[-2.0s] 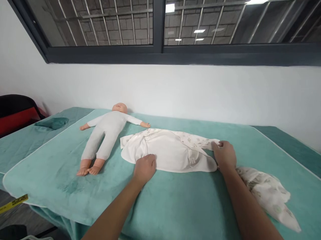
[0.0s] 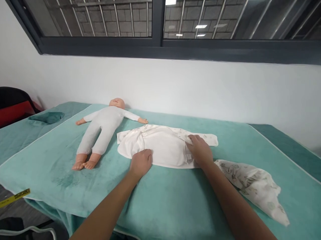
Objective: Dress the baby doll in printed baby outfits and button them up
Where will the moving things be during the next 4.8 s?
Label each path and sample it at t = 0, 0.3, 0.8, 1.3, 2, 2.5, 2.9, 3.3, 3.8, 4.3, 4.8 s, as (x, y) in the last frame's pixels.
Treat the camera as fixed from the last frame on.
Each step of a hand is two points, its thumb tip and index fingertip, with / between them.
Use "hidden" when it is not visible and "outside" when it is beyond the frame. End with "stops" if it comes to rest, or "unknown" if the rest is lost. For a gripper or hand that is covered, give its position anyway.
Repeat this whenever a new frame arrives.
white printed baby shirt: (166, 146) (167, 147) (167, 148) (164, 148) (172, 145) (175, 147) (175, 147) (175, 147) (175, 147) (173, 145) (171, 144)
left hand: (149, 155)/(150, 160) (149, 154)/(150, 159) (149, 154)/(149, 159) (149, 154)/(150, 159) (142, 150)/(140, 148) (146, 157)/(147, 159) (138, 151)/(135, 148) (123, 145)/(122, 142) (121, 139)/(119, 134) (117, 134)/(119, 132) (123, 145)/(129, 141)
right hand: (188, 143)/(187, 140) (196, 133)/(193, 137) (202, 138)/(201, 136) (167, 138)/(163, 133) (150, 125)/(147, 125) (150, 129)/(146, 126) (149, 125)/(146, 121) (148, 128)/(144, 125) (147, 134)/(144, 134) (143, 135)/(141, 128) (143, 134)/(142, 129)

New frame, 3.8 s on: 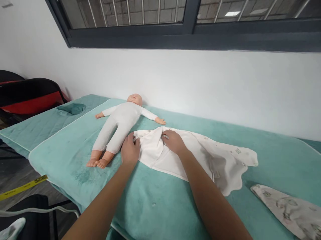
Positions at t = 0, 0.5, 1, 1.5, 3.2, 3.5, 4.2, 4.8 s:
baby doll: (124, 116) (124, 116) (124, 116) (124, 116) (136, 118) (182, 143) (194, 161) (195, 161)
white printed baby shirt: (195, 155) (193, 153) (191, 152) (190, 155) (190, 155) (190, 155) (190, 155) (174, 157)
left hand: (137, 139)/(135, 133) (134, 133)/(136, 131) (139, 148)/(145, 143) (147, 163)/(153, 161) (117, 121)/(126, 117) (163, 148)/(169, 142) (172, 155)/(176, 158) (149, 135)/(151, 134)
right hand: (164, 137)/(161, 136) (160, 138)/(158, 128) (160, 136)/(158, 130) (164, 141)/(166, 135) (138, 95)/(146, 97) (183, 118)/(184, 115) (161, 141)/(161, 138) (160, 137)/(161, 132)

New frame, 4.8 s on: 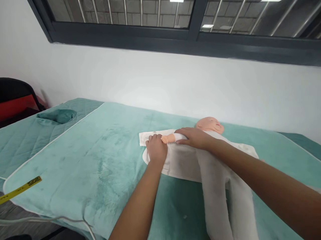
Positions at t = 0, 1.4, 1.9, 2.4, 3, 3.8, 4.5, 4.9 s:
baby doll: (218, 163) (216, 163) (216, 159) (200, 150) (198, 152) (196, 154) stops
white printed baby shirt: (183, 160) (179, 160) (176, 159) (168, 141) (166, 138) (184, 145) (189, 150) (187, 152)
left hand: (161, 141)/(163, 140) (166, 136)/(166, 137) (170, 139)/(169, 141) (170, 139)/(168, 140) (194, 127)/(195, 133) (177, 164)/(179, 161) (198, 185)/(200, 181) (174, 184)/(177, 174)
right hand: (177, 143)/(175, 137) (221, 136)/(219, 143) (238, 155)/(228, 157) (213, 147)/(210, 146) unknown

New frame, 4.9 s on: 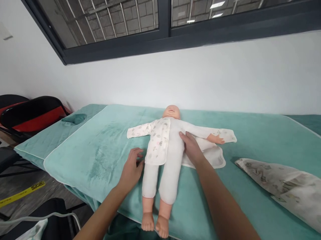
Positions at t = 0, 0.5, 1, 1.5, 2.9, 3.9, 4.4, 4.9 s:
baby doll: (169, 141) (169, 142) (168, 142) (167, 136) (165, 146) (165, 146) (165, 138) (159, 145)
white printed baby shirt: (160, 138) (161, 138) (160, 139) (160, 134) (190, 150) (168, 139) (164, 131) (161, 133)
white printed baby pants: (283, 187) (283, 187) (283, 187) (283, 187) (283, 187) (283, 187) (283, 187) outside
left hand: (143, 161)/(146, 154) (147, 163)/(147, 167) (145, 161)/(146, 167) (198, 137)/(203, 133) (197, 129)/(200, 126) (149, 139)/(152, 140) (160, 137)/(159, 128) (151, 143)/(154, 137)
right hand: (180, 133)/(179, 131) (179, 136)/(179, 130) (182, 137)/(181, 132) (220, 137)/(219, 137) (205, 142)/(199, 130) (187, 146)/(187, 148) (175, 151)/(177, 136) (261, 181)/(259, 178)

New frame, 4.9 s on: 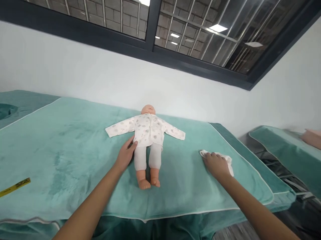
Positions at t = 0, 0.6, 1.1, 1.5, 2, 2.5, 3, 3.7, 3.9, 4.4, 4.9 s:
white printed baby pants: (223, 161) (162, 159) (161, 157) (155, 180) (159, 204) (141, 195) (137, 198) (145, 214) (147, 204) (159, 194) (156, 186)
left hand: (137, 142)/(137, 137) (163, 159)/(156, 139) (153, 119)/(153, 115) (136, 110)/(139, 104) (154, 149)/(152, 141) (147, 152)/(144, 158) (147, 162)/(147, 150) (152, 197)/(152, 188) (160, 194)/(162, 179) (166, 189)/(167, 172) (159, 170)/(160, 164)
right hand: (204, 159)/(203, 158) (169, 133)/(166, 131) (167, 134)/(165, 115) (153, 145)/(152, 133) (154, 134)/(158, 132) (148, 153)/(143, 159) (145, 169)/(139, 167) (157, 194)/(151, 190) (170, 186)/(166, 186) (168, 173)/(163, 169) (170, 164)/(163, 159)

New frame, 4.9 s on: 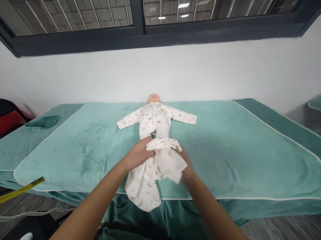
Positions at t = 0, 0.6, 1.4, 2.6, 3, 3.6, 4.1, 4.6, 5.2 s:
white printed baby pants: (153, 168) (152, 152) (142, 150) (150, 147) (145, 149) (147, 160) (146, 169) (142, 168) (141, 155)
left hand: (157, 154)/(158, 149) (156, 136)/(155, 131) (141, 125)/(143, 123) (145, 139)/(151, 140) (141, 134)/(147, 133) (141, 160)/(142, 154) (136, 175)/(135, 171) (131, 169)/(133, 165) (130, 148)/(131, 146)
right hand: (169, 148)/(164, 144) (171, 134)/(171, 135) (143, 131)/(145, 130) (142, 130)/(142, 132) (144, 142)/(141, 140) (142, 150)/(145, 150) (139, 160)/(147, 158) (139, 157)/(143, 158) (140, 150)/(143, 146)

